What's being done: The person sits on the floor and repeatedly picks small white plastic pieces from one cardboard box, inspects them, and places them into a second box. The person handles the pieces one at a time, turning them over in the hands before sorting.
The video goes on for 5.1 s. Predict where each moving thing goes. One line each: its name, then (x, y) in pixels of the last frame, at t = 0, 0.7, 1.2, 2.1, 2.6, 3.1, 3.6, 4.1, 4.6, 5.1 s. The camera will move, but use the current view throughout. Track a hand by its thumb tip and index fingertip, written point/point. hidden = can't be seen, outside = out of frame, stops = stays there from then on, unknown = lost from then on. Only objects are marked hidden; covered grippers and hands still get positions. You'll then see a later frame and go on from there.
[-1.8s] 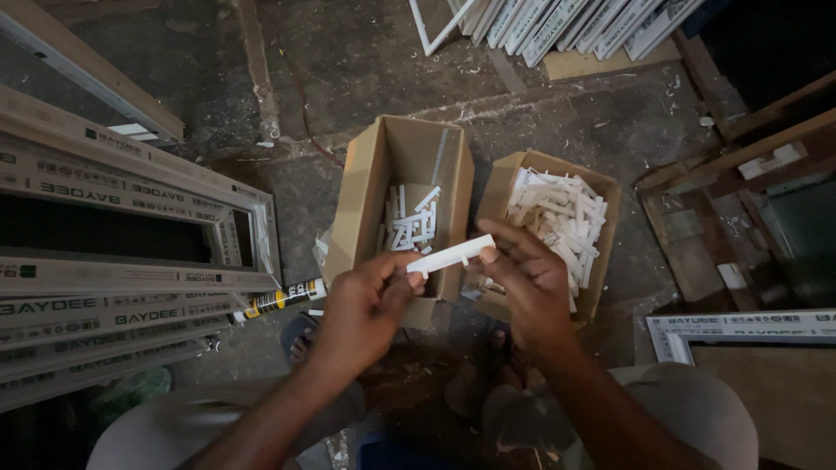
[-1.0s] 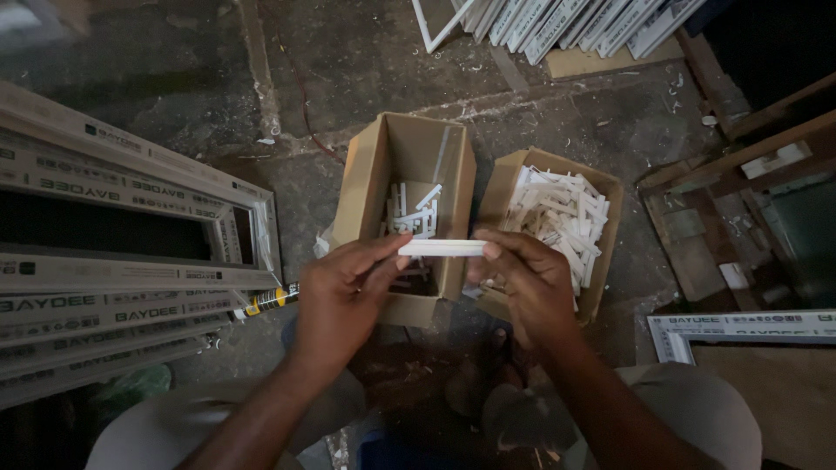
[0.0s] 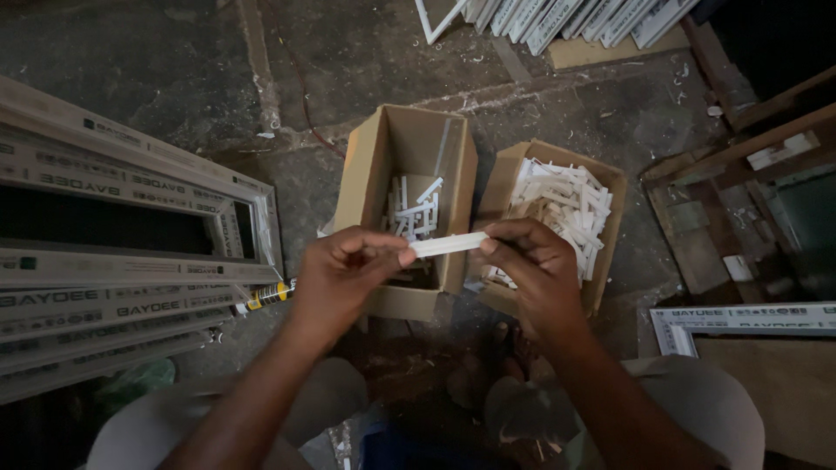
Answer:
white plastic piece with pegs: (448, 244) (444, 247) (442, 249) (444, 246) (391, 230) hidden hidden hidden hidden hidden
left hand: (406, 258)/(407, 248) (402, 265)/(407, 247) (401, 258)/(404, 242) (405, 262)/(403, 248) (389, 242)/(375, 230) (362, 221)/(350, 202) (381, 234)/(373, 211) (386, 234)/(380, 214) (391, 238)/(387, 219) (420, 237)/(440, 229)
right hand: (491, 246)/(490, 235) (490, 249)/(494, 235) (484, 247)/(482, 241) (486, 241)/(478, 231) (430, 372)/(432, 356) (564, 193)/(571, 193) (580, 238)/(589, 227) (556, 217)/(573, 205) (539, 216)/(554, 225) (458, 275)/(454, 271)

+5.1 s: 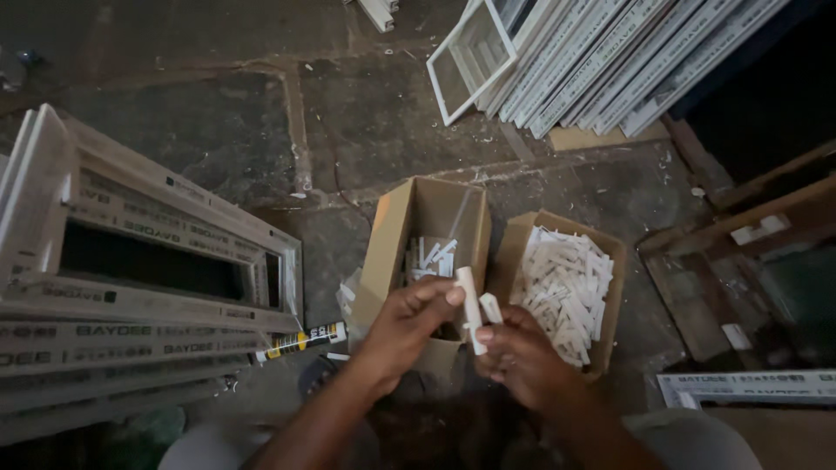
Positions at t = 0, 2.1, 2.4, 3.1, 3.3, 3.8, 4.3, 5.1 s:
white plastic piece with pegs: (491, 309) hidden hidden (481, 321) (479, 325) (480, 325) (478, 324) (484, 297)
white slotted plastic piece: (472, 311) hidden hidden (456, 318) (459, 319) (462, 317) (467, 318) hidden

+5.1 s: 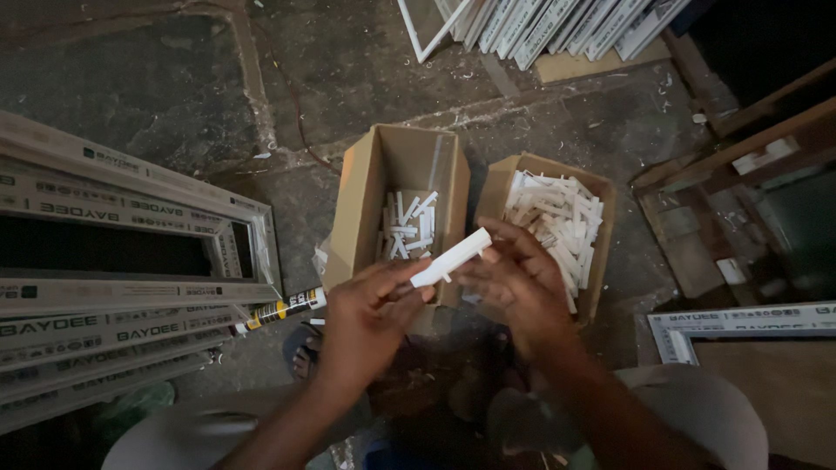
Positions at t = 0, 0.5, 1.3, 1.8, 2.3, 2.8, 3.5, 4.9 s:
white plastic piece with pegs: (452, 258) (448, 265) (448, 251) (446, 253) (445, 263) (445, 265) (398, 238) hidden
left hand: (429, 296)/(427, 259) (417, 296)/(423, 267) (405, 274)/(405, 248) (403, 270)/(407, 247) (403, 271)/(406, 259) (403, 281)/(404, 271) (376, 254)/(379, 243) (382, 272)/(376, 255)
right hand: (486, 256)/(477, 234) (492, 255)/(476, 248) (505, 250)/(486, 239) (496, 254)/(486, 235) (490, 259)/(487, 247) (488, 260)/(488, 242) (425, 413)/(428, 397) (566, 251)/(578, 246)

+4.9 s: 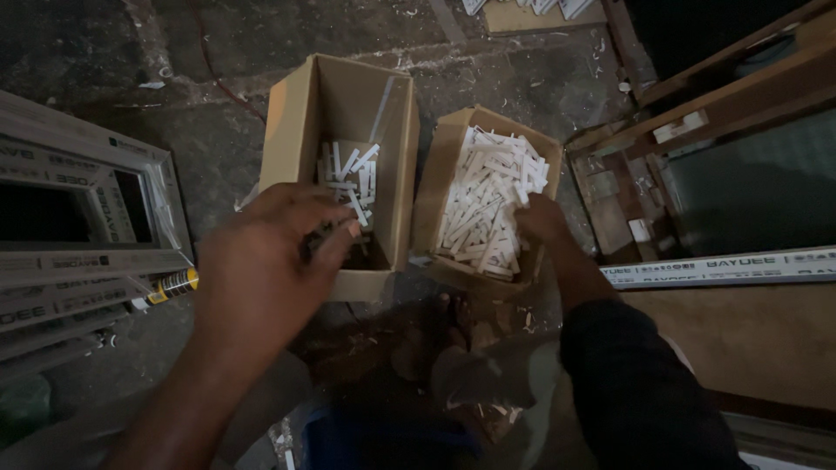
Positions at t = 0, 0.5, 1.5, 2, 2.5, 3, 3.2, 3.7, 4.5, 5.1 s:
white plastic piece with pegs: hidden hidden (436, 199) (418, 218) (382, 257) (409, 237) (412, 249) (411, 255) (424, 226) (419, 221)
white slotted plastic piece: hidden hidden (491, 196) (454, 220) (383, 223) (369, 235) (382, 243) (385, 246) hidden hidden
left hand: (348, 234)/(338, 213) (365, 230)/(356, 210) (414, 254)/(410, 238) (406, 249)/(395, 222) (382, 223)/(372, 201) (366, 225)/(360, 186) (384, 237)/(375, 203) (389, 246)/(385, 216) (418, 283)/(416, 215) (386, 254)/(395, 215)
right hand: (511, 210)/(521, 206) (499, 199)/(509, 193) (448, 203)/(440, 200) (420, 228)/(405, 229) (384, 264)/(384, 266) (418, 242)/(407, 229) (420, 251)/(411, 238) (417, 258)/(409, 244) (434, 230)/(432, 220) (467, 219)/(453, 195)

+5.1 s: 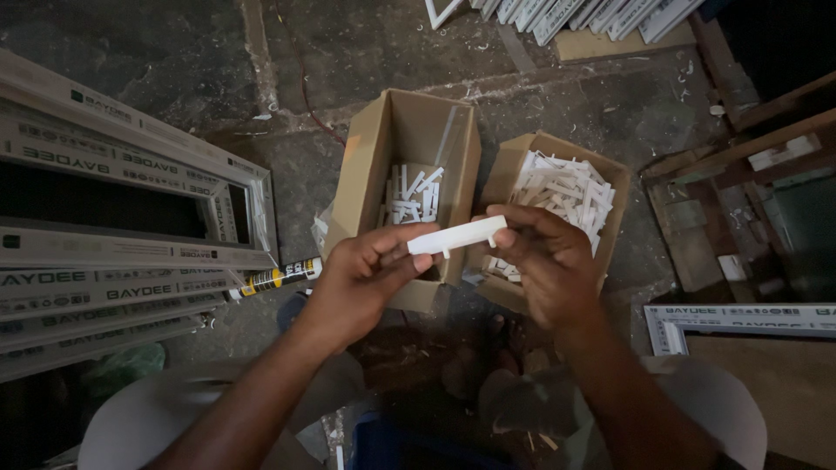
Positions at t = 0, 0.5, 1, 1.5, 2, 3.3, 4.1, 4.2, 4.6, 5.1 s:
white plastic piece with pegs: (457, 235) (455, 234) (463, 233) (458, 242) (434, 246) (441, 254) (424, 244) (422, 244) (422, 240) (430, 236)
left hand: (424, 263)/(437, 229) (425, 252)/(430, 224) (424, 258)/(430, 239) (420, 247)/(430, 229) (435, 260)/(428, 233) (437, 272)/(431, 239) (407, 234)/(408, 216) (402, 231)/(403, 214) (400, 230)/(404, 212) (399, 221)/(404, 205)
right hand: (504, 235)/(492, 213) (503, 226)/(494, 221) (497, 239)/(493, 209) (482, 250)/(481, 224) (452, 280)/(456, 264) (449, 287)/(463, 292) (452, 288)/(442, 259) (451, 287)/(441, 261) (452, 279)/(445, 253) (466, 264)/(454, 254)

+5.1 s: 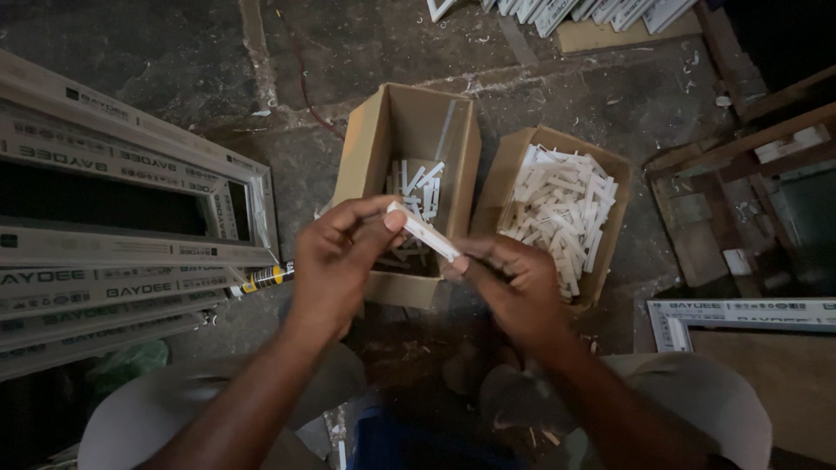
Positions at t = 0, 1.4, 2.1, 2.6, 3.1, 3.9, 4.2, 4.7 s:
white plastic piece with pegs: (425, 232) (393, 214) hidden hidden hidden hidden hidden hidden
left hand: (393, 218)/(398, 201) (387, 239)/(378, 221) (384, 213)/(369, 171) (382, 219)/(379, 187) (385, 221)/(386, 192) (394, 229)/(397, 203) (390, 219)/(391, 192) (412, 235)/(417, 210)
right hand: (461, 260)/(450, 250) (444, 290)/(445, 279) (563, 189)/(567, 184) (557, 226)/(563, 219) (555, 205)/(564, 190) (530, 241)/(516, 229) (535, 241)/(526, 229) (548, 189)/(550, 155)

